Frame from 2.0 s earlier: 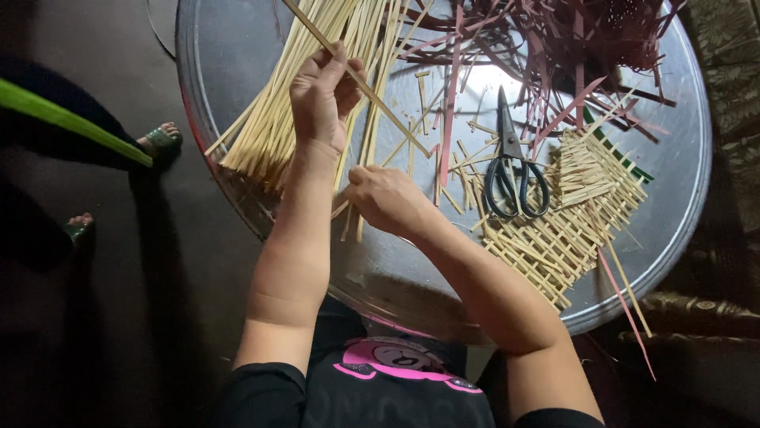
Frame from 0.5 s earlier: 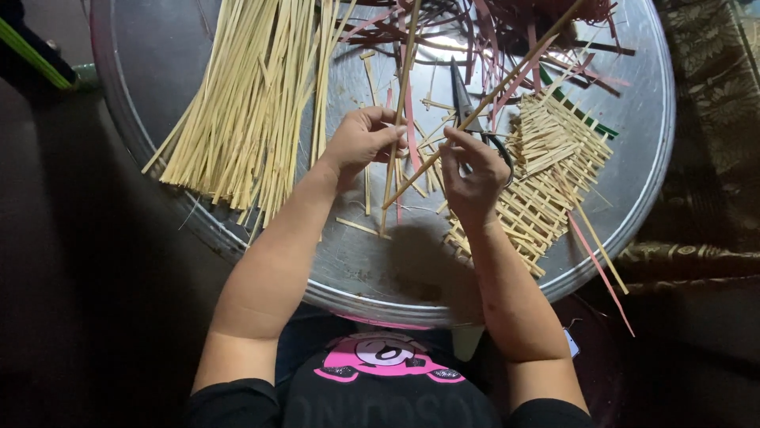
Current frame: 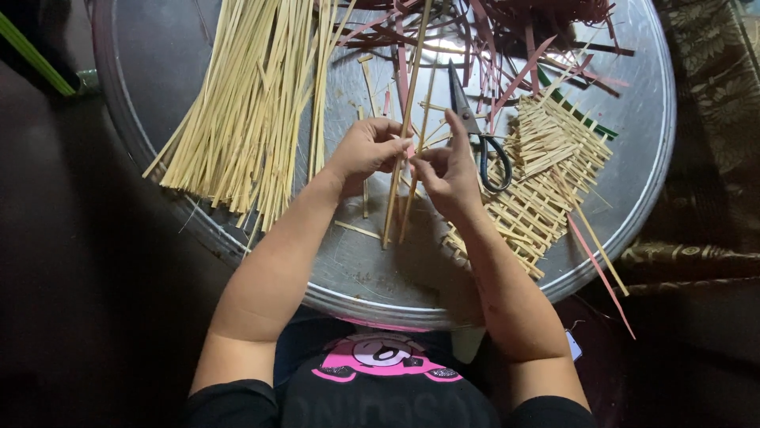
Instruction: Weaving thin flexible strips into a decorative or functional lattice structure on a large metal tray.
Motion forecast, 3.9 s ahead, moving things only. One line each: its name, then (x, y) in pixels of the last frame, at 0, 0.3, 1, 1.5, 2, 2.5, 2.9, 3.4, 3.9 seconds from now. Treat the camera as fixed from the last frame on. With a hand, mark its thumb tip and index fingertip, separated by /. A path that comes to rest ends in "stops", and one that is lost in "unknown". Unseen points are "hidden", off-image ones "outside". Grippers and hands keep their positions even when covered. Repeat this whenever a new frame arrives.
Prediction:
bunch of bamboo strips: (410, 101) (417, 106) (405, 99) (392, 107) (396, 99) (391, 100) (382, 99) (379, 96) (372, 90)
black-handled scissors: (473, 131) (473, 131) (473, 131) (473, 131) (477, 128) (491, 107) (481, 65) stops
left hand: (412, 140)/(413, 133) (421, 143)/(420, 136) (417, 131)/(412, 129) (405, 116)/(399, 119) (410, 117)/(405, 120) (407, 111)/(401, 115) (389, 109)/(386, 117) (389, 106)/(388, 113) (385, 102)/(383, 107)
right hand: (414, 161)/(446, 113) (406, 159)/(415, 131) (397, 169)/(402, 162) (439, 167)/(445, 152) (475, 184)/(484, 143) (505, 144)/(507, 112) (488, 99)/(496, 70) (451, 104)/(459, 93) (397, 185)/(398, 176)

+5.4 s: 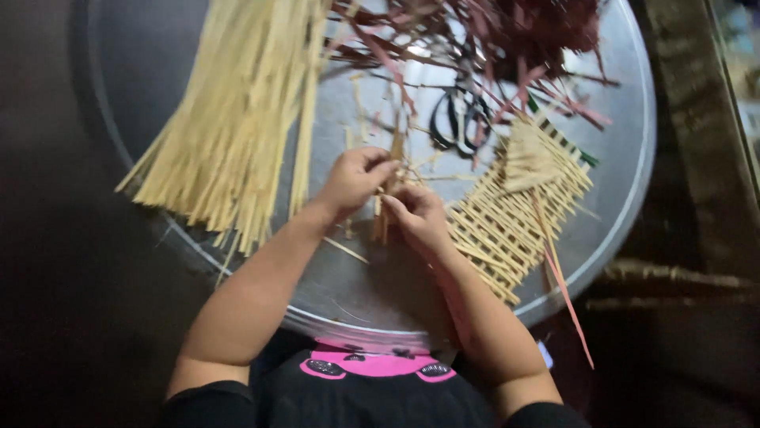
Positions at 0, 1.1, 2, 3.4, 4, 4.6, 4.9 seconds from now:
bunch of bamboo strips: (399, 125) (394, 96) (377, 103) (383, 99) (385, 100) (381, 110) (381, 109)
left hand: (394, 159)/(396, 164) (397, 154)/(394, 153) (390, 139)/(387, 146) (390, 147)/(384, 141) (390, 141)/(386, 140) (387, 149)/(386, 139) (379, 147)/(379, 133)
right hand: (382, 193)/(385, 198) (379, 186)/(376, 186) (384, 182)/(380, 176) (381, 183)/(381, 182) (375, 186)/(377, 192) (367, 203)/(372, 205) (368, 202)/(371, 203)

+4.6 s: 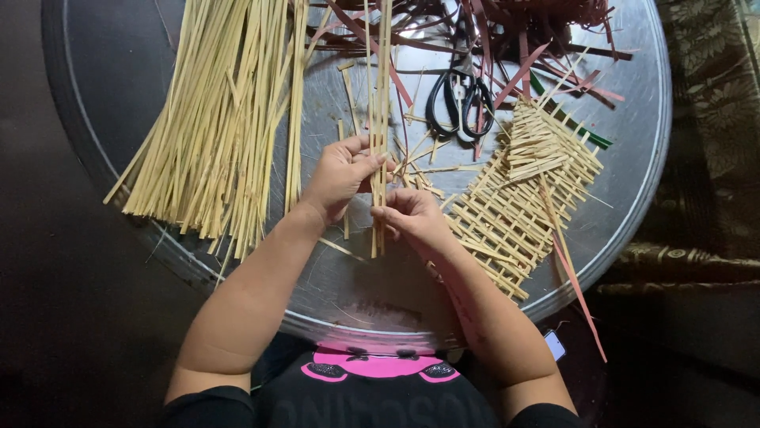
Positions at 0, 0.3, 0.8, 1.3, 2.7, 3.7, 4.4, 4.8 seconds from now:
bunch of bamboo strips: (380, 113) (379, 112) (418, 106) (447, 100) (386, 107) (347, 119) (387, 123) (379, 119)
left hand: (388, 154)/(386, 142) (379, 152)/(379, 137) (305, 155)/(290, 154) (310, 138)/(311, 141) (301, 109)/(297, 98) (338, 115)/(327, 102) (374, 149)/(365, 131) (370, 146)/(363, 132)
right hand: (369, 210)/(374, 212) (370, 210)/(373, 210) (384, 188)/(388, 188) (403, 177)/(406, 177) (405, 188)/(402, 180) (389, 214)/(401, 209) (403, 197)/(404, 182) (390, 208)/(394, 187)

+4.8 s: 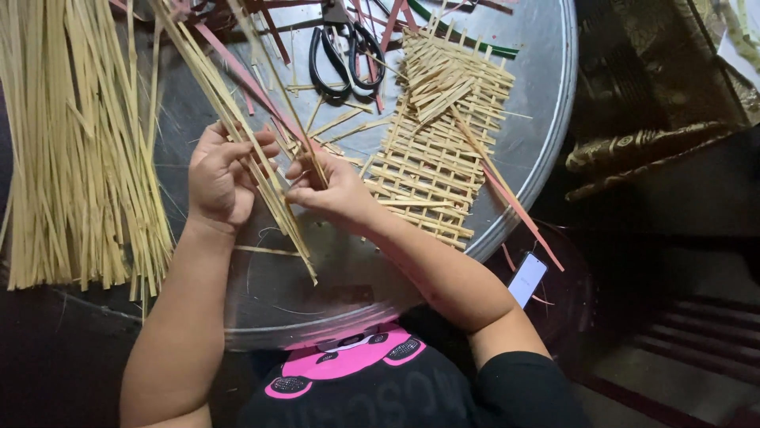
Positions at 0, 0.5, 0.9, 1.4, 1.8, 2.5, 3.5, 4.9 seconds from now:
bunch of bamboo strips: (243, 107) (235, 104) (231, 102) (218, 103) (229, 91) (355, 46) (320, 87) (308, 108)
left hand: (249, 140)/(237, 127) (262, 136)/(256, 123) (266, 140)/(261, 124) (242, 128)/(232, 103) (263, 140)/(252, 119) (229, 150)/(227, 154) (215, 145)/(210, 146) (208, 143)/(204, 137)
right hand: (290, 198)/(289, 174) (292, 167)/(286, 171) (280, 187)/(285, 203) (267, 199)/(274, 208) (278, 200)/(272, 194) (335, 141)/(325, 126) (315, 156)/(304, 141) (313, 165)/(298, 161)

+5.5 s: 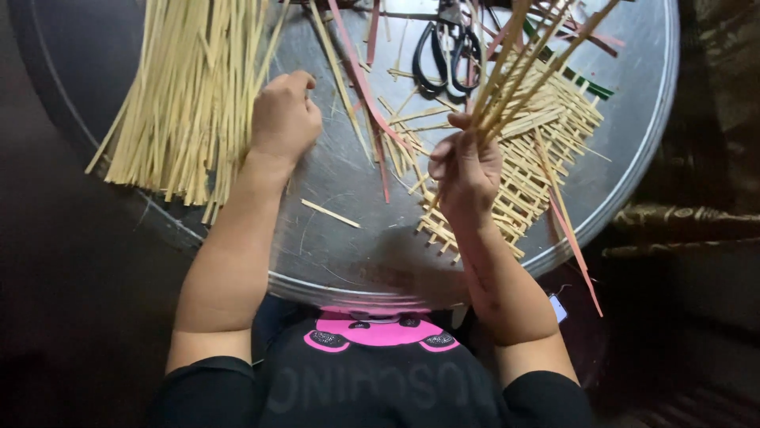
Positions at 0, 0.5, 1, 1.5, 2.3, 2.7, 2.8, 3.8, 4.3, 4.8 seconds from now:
bunch of bamboo strips: (517, 74) (531, 68) (332, 87) (388, 75) (344, 74) (364, 77) (361, 76) (366, 82) (361, 90) (436, 119)
woven bamboo lattice panel: (528, 160) (528, 160) (528, 160) (528, 160) (528, 160) (537, 140) (537, 140) (533, 151) stops
triangular woven bamboo piece with stem: (534, 105) (534, 105) (534, 105) (534, 105) (534, 105) (534, 105) (534, 105) (571, 79) (558, 90) outside
left hand: (302, 98)/(313, 87) (329, 95)/(338, 83) (306, 85)/(308, 37) (389, 117)/(402, 124) (361, 94)/(371, 76) (377, 103)/(384, 86) (376, 101)/(382, 85) (379, 104)/(384, 83) (375, 105)/(378, 90) (456, 141)/(448, 142)
right hand: (469, 132)/(451, 122) (464, 144)/(447, 132) (361, 192)/(347, 191) (374, 179)/(365, 178) (409, 239)/(431, 179) (454, 226)/(467, 187) (457, 225)/(464, 189) (619, 192)/(625, 190) (568, 214)/(563, 211) (581, 226)/(576, 224)

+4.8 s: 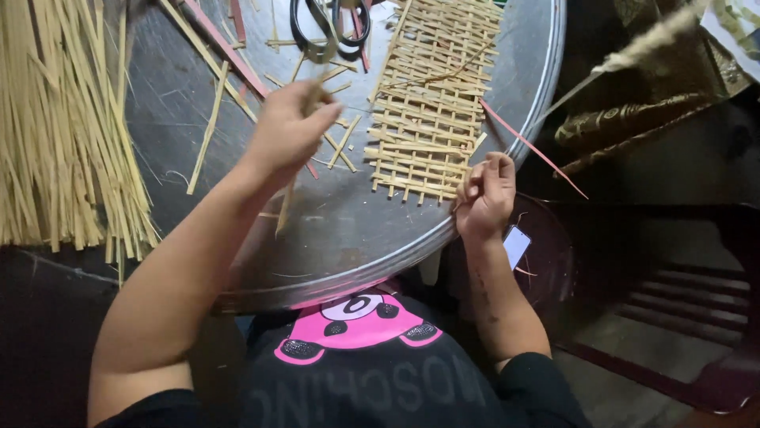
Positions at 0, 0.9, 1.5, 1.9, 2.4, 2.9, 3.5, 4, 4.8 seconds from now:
bunch of bamboo strips: (313, 89) (385, 30) (375, 38) (268, 68) (236, 66) (245, 70) (249, 73) (157, 86) (138, 74)
woven bamboo lattice panel: (433, 97) (433, 97) (433, 97) (433, 97) (433, 97) (433, 97) (431, 100) (433, 103) (498, 77)
triangular woven bamboo piece with stem: (653, 38) (620, 39) (612, 36) (552, 21) (502, 21) (436, 43) (430, 44) (429, 44) outside
left hand: (340, 107)/(336, 111) (391, 39)/(384, 41) (389, 54)/(376, 68) (293, 73)/(299, 87) (251, 58)/(264, 76) (261, 65)/(272, 78) (263, 71)/(281, 80) (135, 45)/(166, 48) (124, 38)/(152, 35)
right hand: (494, 159)/(489, 158) (495, 164)/(487, 161) (492, 164)/(483, 161) (476, 162)/(471, 151) (472, 170)/(481, 142) (441, 159)/(478, 126) (424, 160)/(482, 107) (443, 154)/(488, 103) (535, 129)/(599, 52)

